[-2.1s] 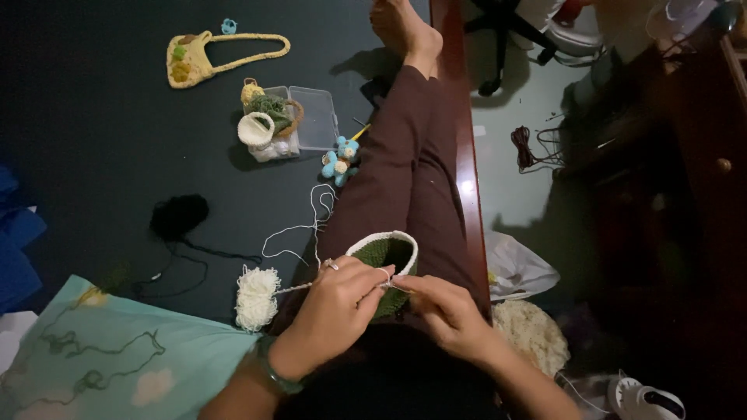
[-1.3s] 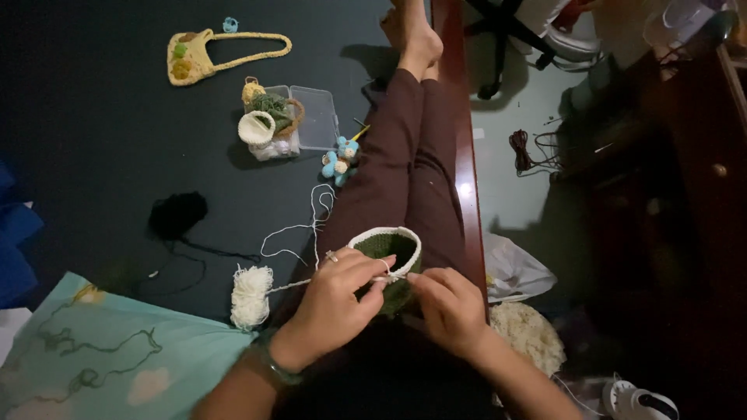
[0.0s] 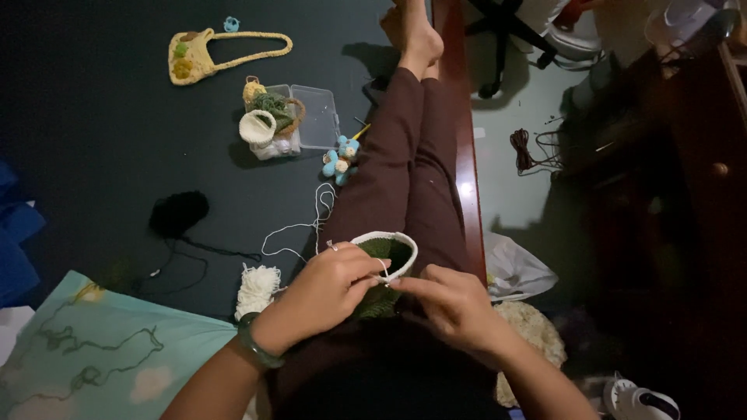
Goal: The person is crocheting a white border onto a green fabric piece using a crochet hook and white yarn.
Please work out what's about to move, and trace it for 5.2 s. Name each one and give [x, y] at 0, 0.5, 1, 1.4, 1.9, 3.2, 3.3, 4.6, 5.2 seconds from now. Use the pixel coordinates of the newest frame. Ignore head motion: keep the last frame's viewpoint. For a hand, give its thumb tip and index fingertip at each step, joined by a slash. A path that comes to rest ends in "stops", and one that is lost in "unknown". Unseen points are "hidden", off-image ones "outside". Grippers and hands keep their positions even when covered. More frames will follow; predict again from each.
yellow-handled crochet hook: [393, 281] [399, 280] [392, 285] [395, 280] [399, 287] [414, 285] [416, 287] [396, 287] [396, 280]
left hand: [370, 281]/[386, 268] [378, 283]/[392, 268] [381, 278]/[387, 262] [367, 289]/[378, 261] [385, 290]/[396, 261] [384, 292]/[406, 269] [384, 293]/[407, 273] [380, 293]/[401, 268] [375, 282]/[378, 280]
right hand: [423, 301]/[397, 284] [424, 303]/[401, 281] [399, 290]/[393, 274] [407, 299]/[387, 277] [408, 296]/[401, 280] [433, 286]/[426, 280] [436, 292]/[428, 286] [421, 306]/[395, 282] [429, 296]/[401, 282]

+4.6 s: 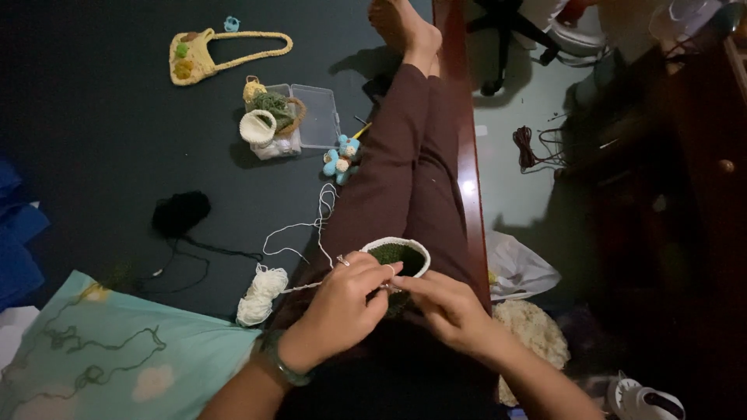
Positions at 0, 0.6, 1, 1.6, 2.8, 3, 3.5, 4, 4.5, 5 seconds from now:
green crochet piece with white border: [397, 262] [390, 261] [389, 259] [378, 252] [400, 260] [406, 261] [409, 264] [405, 262] [398, 262] [396, 256]
yellow-handled crochet hook: [397, 287] [397, 280] [401, 276] [394, 290] [410, 290] [417, 286] [429, 286] [404, 291] [425, 288] [417, 284]
left hand: [381, 292]/[402, 268] [375, 282]/[378, 280] [379, 282]/[379, 280] [381, 289]/[381, 277] [401, 300]/[404, 286] [401, 295]/[404, 289] [399, 298]/[404, 291] [388, 298]/[396, 287] [384, 294]/[380, 293] [387, 292]/[386, 289]
right hand: [422, 306]/[396, 282] [430, 296]/[402, 282] [421, 295]/[399, 275] [401, 298]/[394, 280] [418, 295]/[418, 287] [433, 292]/[430, 284] [454, 286]/[443, 282] [430, 305]/[402, 290] [430, 301]/[405, 290] [434, 300]/[405, 285]

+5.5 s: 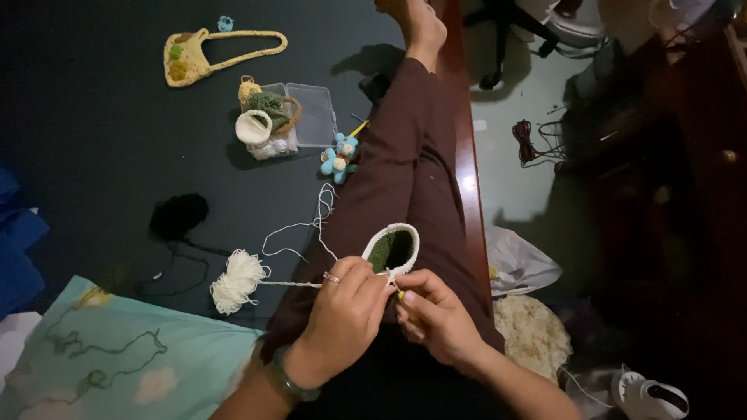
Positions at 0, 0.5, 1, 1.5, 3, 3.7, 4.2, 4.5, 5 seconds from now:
green crochet piece with white border: [391, 252] [389, 254] [387, 254] [399, 254] [410, 262] [400, 255] [400, 253] [394, 252] [389, 253]
yellow-handled crochet hook: [400, 294] [400, 295] [409, 288] [407, 290] [408, 291] [437, 286] [432, 287] [403, 296] [435, 292]
left hand: [389, 289]/[392, 276] [387, 291]/[389, 272] [390, 296]/[394, 283] [399, 295]/[402, 267] [392, 298]/[402, 290] [389, 294]/[396, 289] [393, 293]/[397, 289] [391, 292]/[393, 290] [394, 295]/[400, 287]
right hand: [410, 296]/[401, 283] [408, 303]/[399, 287] [427, 300]/[409, 283] [434, 313]/[405, 290] [438, 307]/[404, 286] [440, 299]/[416, 287] [440, 303]/[411, 285] [411, 301]/[401, 286] [438, 307]/[412, 285]

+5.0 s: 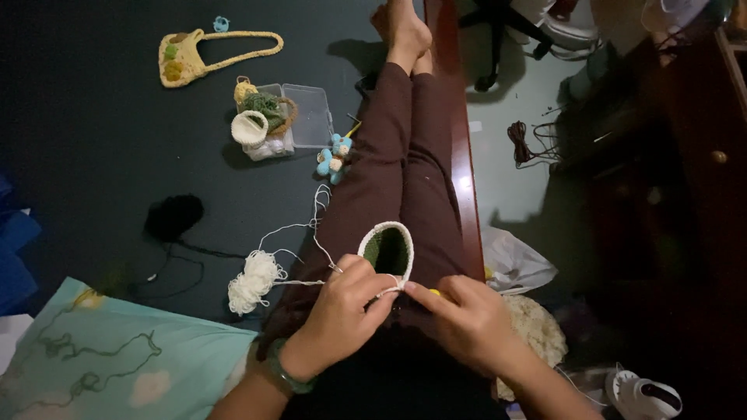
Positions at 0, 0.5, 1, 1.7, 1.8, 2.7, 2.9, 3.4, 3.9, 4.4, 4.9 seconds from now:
green crochet piece with white border: [386, 253] [395, 251] [396, 255] [405, 259] [403, 257] [399, 256] [397, 254] [394, 254] [394, 254] [397, 255] [391, 256]
yellow-handled crochet hook: [432, 292] [410, 289] [420, 289] [432, 295] [423, 296] [433, 292] [411, 292] [409, 293] [407, 293] [409, 300] [435, 293]
left hand: [391, 295]/[398, 287] [400, 292]/[403, 264] [405, 301]/[407, 289] [406, 299]/[413, 295] [406, 301]/[408, 297] [395, 297]/[399, 292] [394, 295]/[396, 291] [389, 294]/[395, 292] [392, 294]/[393, 296] [397, 293]/[396, 294] [398, 302]/[402, 289]
right hand: [436, 307]/[409, 285] [430, 308]/[406, 289] [434, 300]/[428, 289] [456, 307]/[438, 289] [452, 315]/[421, 285] [447, 312]/[409, 291] [436, 313]/[408, 290] [435, 321]/[407, 293] [437, 319]/[407, 289] [415, 306]/[404, 286] [435, 307]/[410, 286]

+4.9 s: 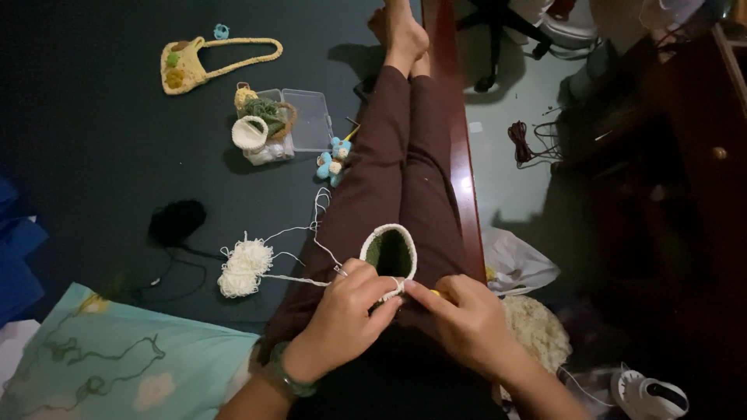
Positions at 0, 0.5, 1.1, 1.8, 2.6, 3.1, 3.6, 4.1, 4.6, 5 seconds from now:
green crochet piece with white border: [389, 255] [397, 254] [398, 253] [405, 256] [399, 255] [398, 257] [386, 254] [401, 255] [397, 250] [404, 258]
yellow-handled crochet hook: [433, 292] [411, 293] [418, 284] [424, 289] [437, 291] [410, 291] [431, 291] [412, 296] [412, 285] [426, 288]
left hand: [396, 301]/[400, 288] [403, 297]/[410, 276] [405, 295]/[411, 284] [404, 296]/[409, 291] [393, 297]/[395, 295] [396, 297]/[393, 297] [397, 299]/[400, 288] [404, 302]/[413, 284] [411, 299]/[413, 279] [404, 298]/[408, 294]
right hand: [433, 306]/[408, 285] [442, 316]/[410, 292] [432, 295]/[427, 284] [457, 309]/[429, 282] [447, 310]/[412, 291] [433, 311]/[408, 288] [437, 305]/[411, 286] [448, 322]/[413, 296] [430, 301]/[413, 284] [449, 296]/[436, 285]

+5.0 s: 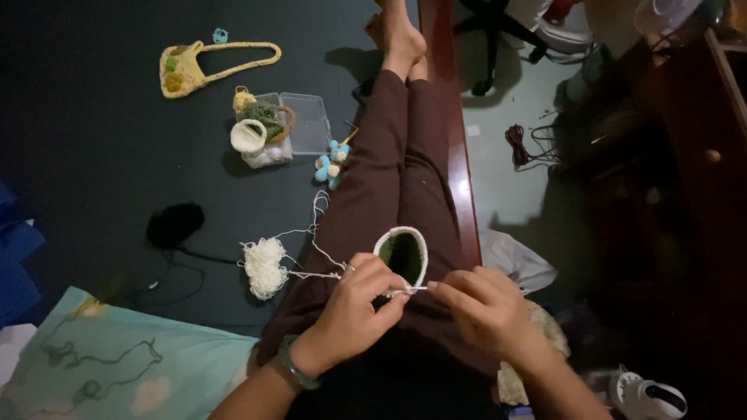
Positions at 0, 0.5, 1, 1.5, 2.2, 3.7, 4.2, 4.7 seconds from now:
yellow-handled crochet hook: [424, 288] [417, 299] [433, 296] [430, 293] [431, 289] [426, 290] [419, 297] [442, 294]
right hand: [447, 295]/[434, 285] [449, 318]/[416, 297] [454, 315]/[418, 299] [447, 313]/[416, 293] [433, 304]/[411, 283] [449, 298]/[437, 285] [453, 319]/[417, 291] [455, 313]/[417, 294]

